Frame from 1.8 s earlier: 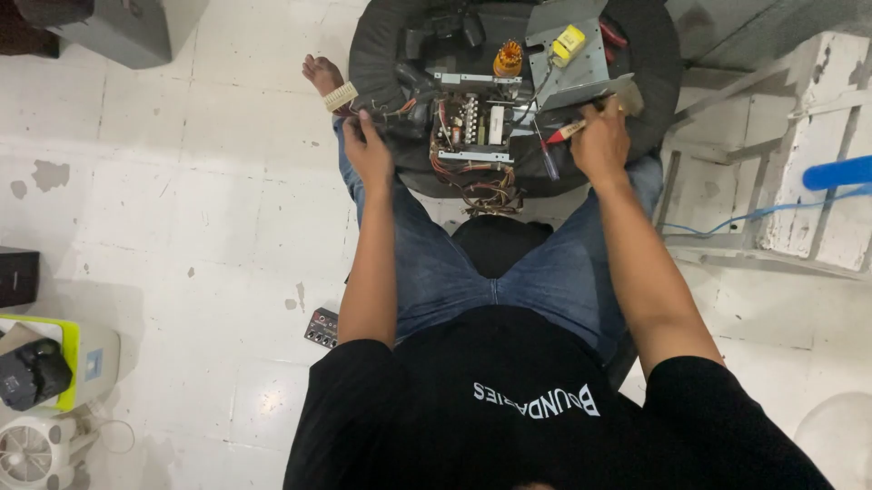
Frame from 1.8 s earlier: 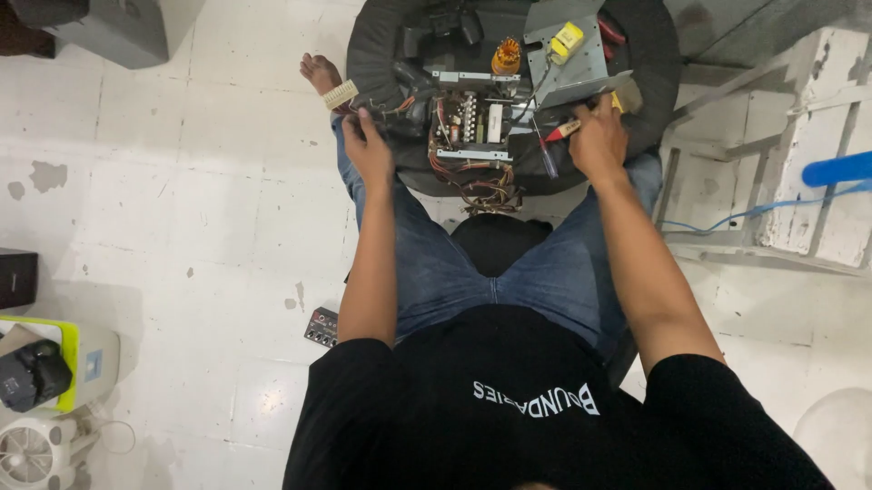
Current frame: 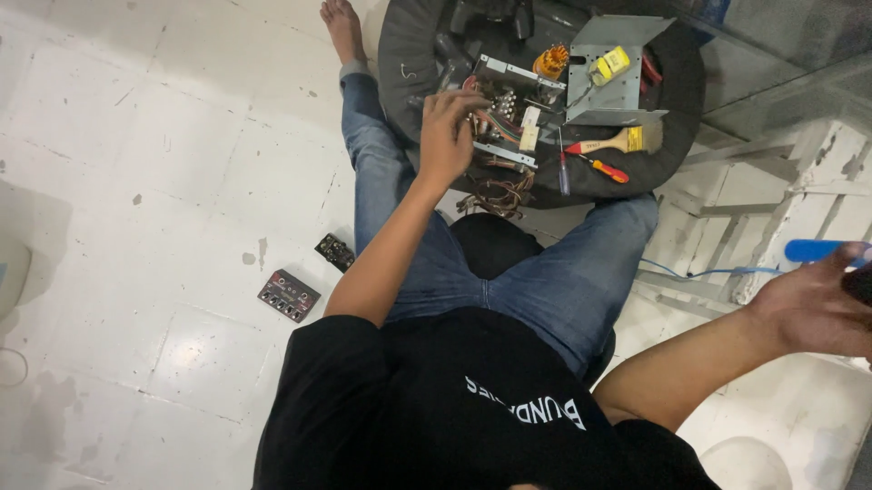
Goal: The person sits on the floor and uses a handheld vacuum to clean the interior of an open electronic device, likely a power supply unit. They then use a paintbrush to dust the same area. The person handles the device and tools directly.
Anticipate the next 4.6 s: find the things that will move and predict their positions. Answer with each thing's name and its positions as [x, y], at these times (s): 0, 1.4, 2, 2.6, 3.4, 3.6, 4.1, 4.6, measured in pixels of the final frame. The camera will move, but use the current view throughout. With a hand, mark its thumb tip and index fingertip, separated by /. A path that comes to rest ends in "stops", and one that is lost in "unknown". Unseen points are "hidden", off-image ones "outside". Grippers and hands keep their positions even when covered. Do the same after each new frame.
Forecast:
black handheld vacuum blower: hidden [582, 193] [573, 173] [556, 168] [575, 162] [591, 160] [607, 155] [549, 172]
open power supply unit with cables: [510, 114] [531, 118] [524, 119] stops
left hand: [464, 120]/[487, 105] [540, 152]/[535, 139] [493, 141]/[483, 122] [452, 127]/[450, 123] [457, 126]/[453, 124] [458, 128]/[455, 125] [460, 129]/[456, 126] [484, 138]/[464, 119]

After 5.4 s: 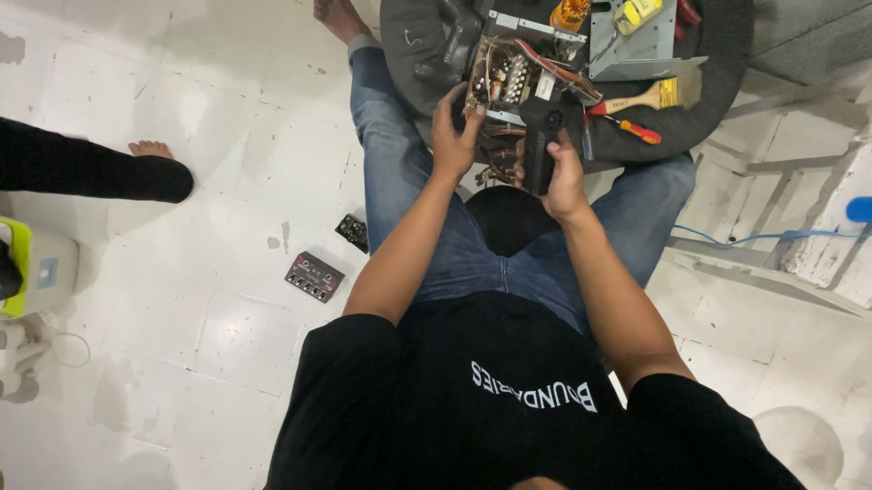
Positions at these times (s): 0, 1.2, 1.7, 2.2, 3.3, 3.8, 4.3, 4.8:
black handheld vacuum blower: [541, 144] [557, 120] [528, 102] [518, 65] [496, 43] [501, 49] [506, 50] [506, 59]
left hand: [479, 109]/[462, 85] [484, 104]/[466, 83] [480, 102]/[464, 79] [480, 103]/[465, 79] [455, 115]/[449, 103] stops
right hand: [549, 145]/[534, 125] [563, 118]/[547, 121] [538, 84]/[525, 100] [510, 75]/[522, 76] [493, 59]/[505, 26] [499, 61]/[510, 33] [499, 61]/[513, 35] [510, 69]/[525, 42]

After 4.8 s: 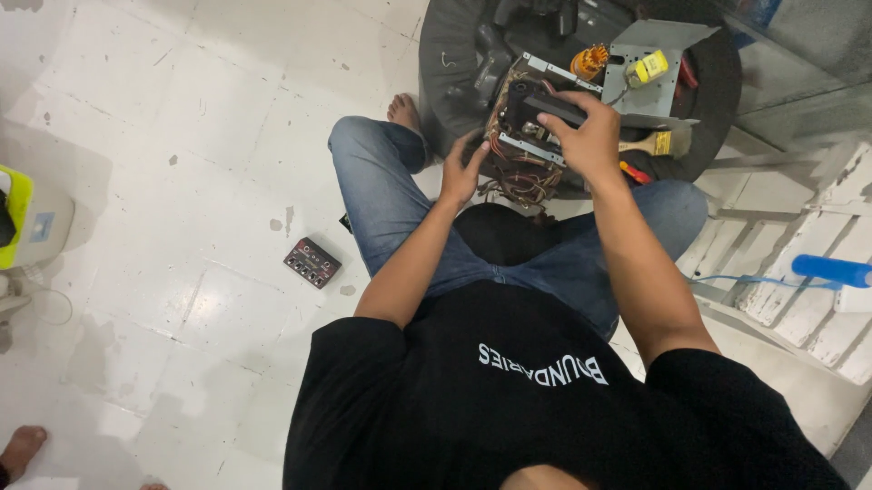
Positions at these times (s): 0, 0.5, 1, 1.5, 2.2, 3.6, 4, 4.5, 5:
black handheld vacuum blower: [540, 105] [536, 201] [527, 198] [536, 195] [535, 188] [540, 194] [540, 198] [550, 193] [626, 193]
open power supply unit with cables: [537, 114] [544, 114] [544, 112] [544, 112] [544, 112] [543, 115] [543, 116] [554, 107] [559, 123]
left hand: [487, 140]/[478, 130] [498, 149]/[480, 131] [511, 163]/[476, 150] [511, 178]/[487, 156] [518, 166]/[487, 165] [549, 182]/[544, 126] [534, 173]/[536, 138] [555, 161]/[551, 128] [594, 118]/[551, 90]
right hand: [541, 114]/[558, 93] [537, 216]/[559, 203] [538, 221]/[539, 197] [554, 215]/[548, 184] [551, 207]/[549, 176] [548, 213]/[555, 181] [551, 218]/[556, 186] [556, 213]/[570, 185] [606, 211]/[639, 189]

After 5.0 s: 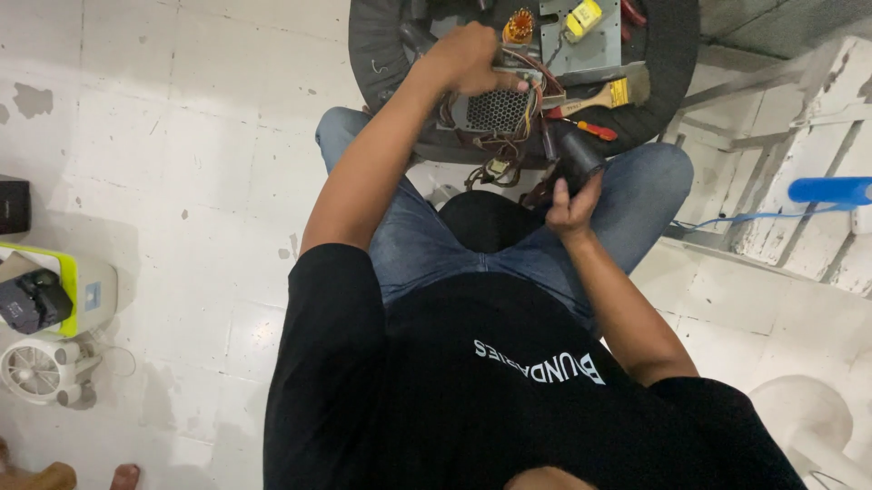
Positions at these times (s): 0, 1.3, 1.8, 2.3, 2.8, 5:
black handheld vacuum blower: [575, 158] [521, 125] [506, 140] [506, 139] [508, 137] [555, 120]
left hand: [527, 88]/[474, 72] [533, 65]/[480, 57] [533, 63]/[506, 46] stops
right hand: [559, 181]/[588, 151] [514, 140]/[534, 116] [509, 157]/[516, 123] [509, 159]/[517, 124] [503, 153]/[518, 120] [540, 124]/[554, 105]

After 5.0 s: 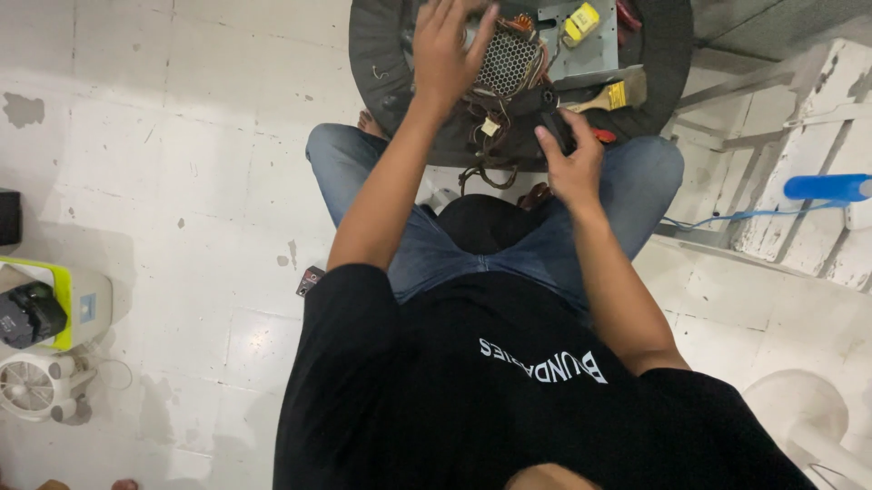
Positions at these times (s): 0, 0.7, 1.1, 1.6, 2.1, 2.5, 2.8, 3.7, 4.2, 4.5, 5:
black handheld vacuum blower: [556, 125] [531, 137] [501, 149] [502, 152] [542, 143] [547, 134] [559, 118] [534, 165] [542, 157] [567, 146] [588, 66]
right hand: [542, 129]/[555, 110] [523, 156]/[545, 133] [494, 168]/[516, 148] [494, 170]/[519, 146] [540, 159]/[559, 140] [544, 145]/[561, 127] [552, 130]/[567, 108] [525, 181]/[537, 152] [528, 166]/[543, 159] [544, 154]/[566, 145] [577, 91]/[596, 65]

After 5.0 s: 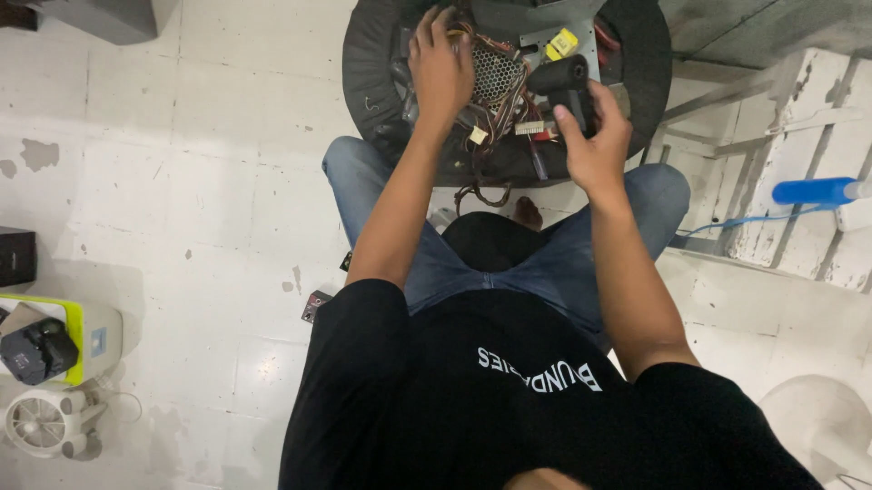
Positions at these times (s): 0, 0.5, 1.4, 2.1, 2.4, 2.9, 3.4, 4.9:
black handheld vacuum blower: [567, 88] [569, 153] [515, 153] [494, 159] [493, 157] [491, 168] [469, 192] [520, 177]
open power supply unit with cables: [489, 82] [485, 118] [483, 110] [481, 110] [481, 108] [479, 120] [484, 123] [487, 120]
left hand: [464, 40]/[452, 12] [449, 94]/[440, 66] [454, 96]/[435, 67] [453, 95]/[435, 69] [453, 94]/[435, 69] [462, 106]/[444, 73] [472, 88]/[470, 88] [463, 122]/[471, 112]
right hand: [558, 112]/[575, 86] [568, 164]/[581, 146] [510, 169]/[518, 139] [496, 177]/[493, 146] [495, 177]/[493, 146] [494, 189]/[491, 158] [480, 210]/[474, 186] [517, 187]/[527, 168]

